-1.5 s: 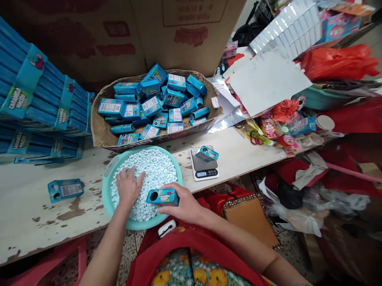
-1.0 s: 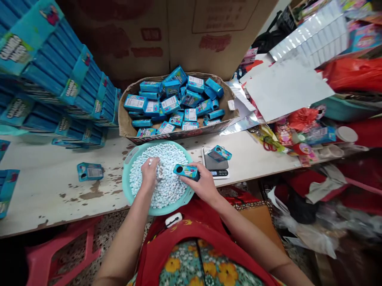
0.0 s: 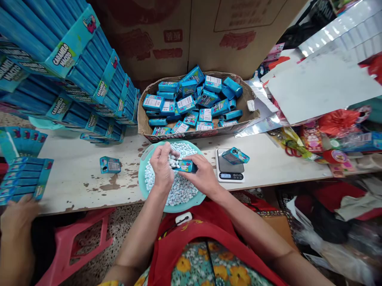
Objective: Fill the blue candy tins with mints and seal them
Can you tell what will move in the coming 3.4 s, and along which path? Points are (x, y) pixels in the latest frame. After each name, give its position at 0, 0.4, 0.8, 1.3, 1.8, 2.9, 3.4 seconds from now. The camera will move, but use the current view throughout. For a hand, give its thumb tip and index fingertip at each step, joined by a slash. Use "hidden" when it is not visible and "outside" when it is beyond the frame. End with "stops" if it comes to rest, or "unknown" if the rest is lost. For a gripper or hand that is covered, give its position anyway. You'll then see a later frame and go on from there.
blue candy tin: (184, 166) (182, 169) (185, 164) (200, 167) (199, 167) (185, 165) (185, 167)
left hand: (168, 144)/(170, 153) (171, 143)/(172, 149) (179, 146)/(179, 148) (185, 151)/(184, 148) (175, 154)/(174, 159) (167, 142)/(168, 148) (173, 143)/(174, 147)
right hand: (178, 172)/(181, 161) (178, 174)/(181, 162) (181, 172)/(184, 159) (198, 171)/(202, 159) (197, 172)/(201, 161) (181, 170)/(184, 159) (182, 169)/(184, 159)

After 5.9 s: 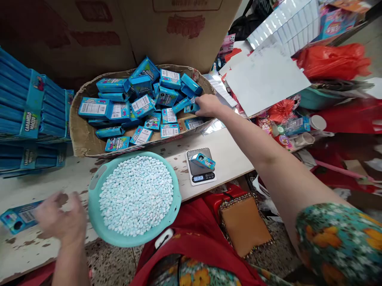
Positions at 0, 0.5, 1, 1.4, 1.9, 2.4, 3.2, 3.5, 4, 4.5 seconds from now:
blue candy tin: (204, 162) (204, 162) (204, 162) (204, 162) (211, 163) outside hidden hidden hidden hidden
blue candy tin: (192, 106) (280, 179) (314, 192) (304, 185) (284, 191) (216, 198) (160, 218) (150, 222) (131, 229) (120, 221)
left hand: (80, 194)/(62, 185) (144, 184)/(144, 182) (184, 167)/(184, 170) (205, 155)/(210, 155) (205, 169)/(213, 158) (25, 221)/(1, 221) (142, 180)/(136, 178) (137, 181)/(134, 183) (105, 195)/(111, 199) (96, 186)/(108, 195)
right hand: (198, 114)/(198, 107) (275, 161)/(257, 150) (292, 174)/(260, 158) (292, 180)/(264, 163) (281, 177)/(244, 169) (223, 178)/(219, 174) (170, 194)/(175, 182) (158, 200)/(165, 185) (136, 218)/(137, 205) (130, 210)/(132, 196)

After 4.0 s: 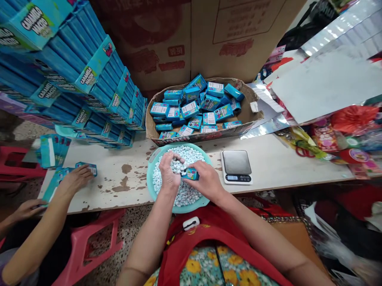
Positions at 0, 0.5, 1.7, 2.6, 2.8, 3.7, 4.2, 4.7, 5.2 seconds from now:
blue candy tin: (190, 173) (188, 166) (200, 170) (189, 173) (187, 170) (189, 169) (189, 171) (193, 167) (243, 161)
left hand: (173, 152)/(175, 157) (171, 145)/(174, 153) (184, 156)/(183, 153) (171, 153)/(171, 155) (169, 148)/(170, 151) (172, 144)/(176, 152) (175, 144)/(182, 154) (178, 141)/(182, 153) (175, 129)/(173, 124)
right hand: (184, 179)/(186, 169) (182, 171)/(185, 162) (196, 170)/(199, 159) (184, 175)/(186, 166) (182, 174)/(184, 164) (185, 171)/(187, 161) (187, 172)/(190, 162) (192, 171)/(196, 160) (244, 158)/(248, 154)

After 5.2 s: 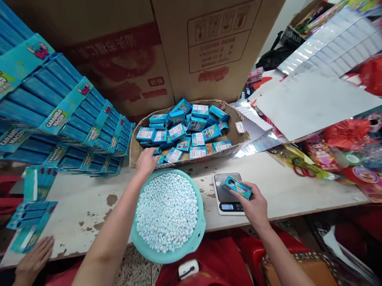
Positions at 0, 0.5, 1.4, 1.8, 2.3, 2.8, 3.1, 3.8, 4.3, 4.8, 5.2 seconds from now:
blue candy tin: (153, 151) (157, 155) (195, 216) (175, 210) (175, 206) (176, 199) (176, 201) (189, 198) (175, 205) (174, 204) (172, 199)
left hand: (159, 157)/(158, 152) (161, 161)/(158, 151) (167, 191)/(165, 194) (148, 198)/(148, 201) (144, 188)/(149, 195) (149, 185)/(153, 192) (152, 187)/(160, 193) (174, 189)/(172, 192) (145, 194)/(147, 195) (149, 186)/(150, 188) (148, 184)/(150, 188)
right hand: (234, 190)/(240, 184) (236, 201)/(245, 189) (187, 226)/(194, 214) (165, 225)/(166, 212) (164, 218)/(165, 206) (165, 214)/(168, 202) (166, 214)/(169, 200) (184, 209)/(189, 197) (166, 217)/(167, 205) (164, 215)/(167, 202) (164, 212)/(167, 201)

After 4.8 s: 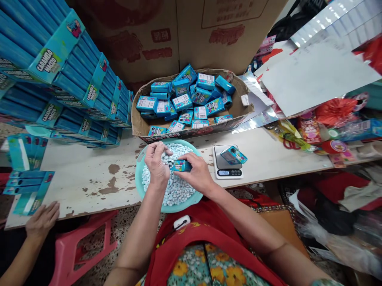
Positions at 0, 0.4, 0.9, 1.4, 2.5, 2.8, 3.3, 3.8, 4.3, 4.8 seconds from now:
blue candy tin: (234, 155) (234, 155) (234, 155) (234, 155) (234, 155) (234, 155) (234, 155) (234, 155) (238, 154) (151, 151)
blue candy tin: (181, 165) (179, 161) (180, 161) (188, 163) (266, 176) (274, 177) (277, 178) (277, 179) (277, 181) (247, 158)
left hand: (162, 143)/(163, 146) (162, 140)/(162, 146) (159, 137)/(157, 144) (166, 155)/(164, 158) (237, 145)/(235, 147) (237, 146)/(238, 147) (238, 141)/(235, 140) (208, 150)/(206, 149) (239, 154)/(247, 146) (158, 153)/(146, 141)
right hand: (175, 170)/(178, 160) (175, 168)/(178, 158) (179, 168)/(183, 157) (187, 171)/(193, 158) (271, 179)/(278, 172) (279, 179)/(286, 175) (282, 179)/(290, 175) (283, 181)/(291, 177) (282, 182)/(290, 179) (249, 161)/(254, 156)

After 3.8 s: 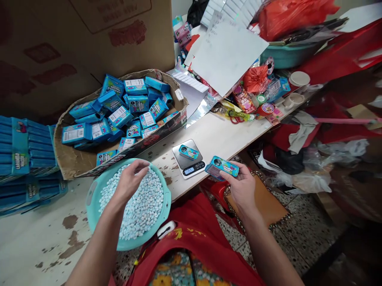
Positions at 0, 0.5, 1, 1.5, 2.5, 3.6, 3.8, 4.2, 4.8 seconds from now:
blue candy tin: (189, 152) (190, 153) (86, 199) (63, 236) stops
blue candy tin: (223, 168) (224, 169) (196, 156) (189, 153) (141, 182) (154, 176) (178, 159) (187, 152) (187, 152)
blue candy tin: (76, 133) (76, 133) (76, 133) (76, 133) (76, 133) (76, 133) (76, 133) (74, 136) (143, 200)
left hand: (150, 169)/(150, 166) (187, 156)/(191, 144) (86, 203)/(68, 193) (77, 224)/(77, 210) (81, 190)/(89, 199) (106, 189)/(105, 189) (93, 175)/(87, 169) (86, 138)/(75, 129) (121, 194)/(130, 193)
right hand: (222, 172)/(229, 163) (223, 172)/(231, 164) (194, 161)/(200, 153) (212, 157)/(216, 150) (133, 194)/(132, 180) (142, 186)/(146, 172) (169, 165)/(175, 155) (187, 154)/(196, 141) (136, 211)/(125, 201)

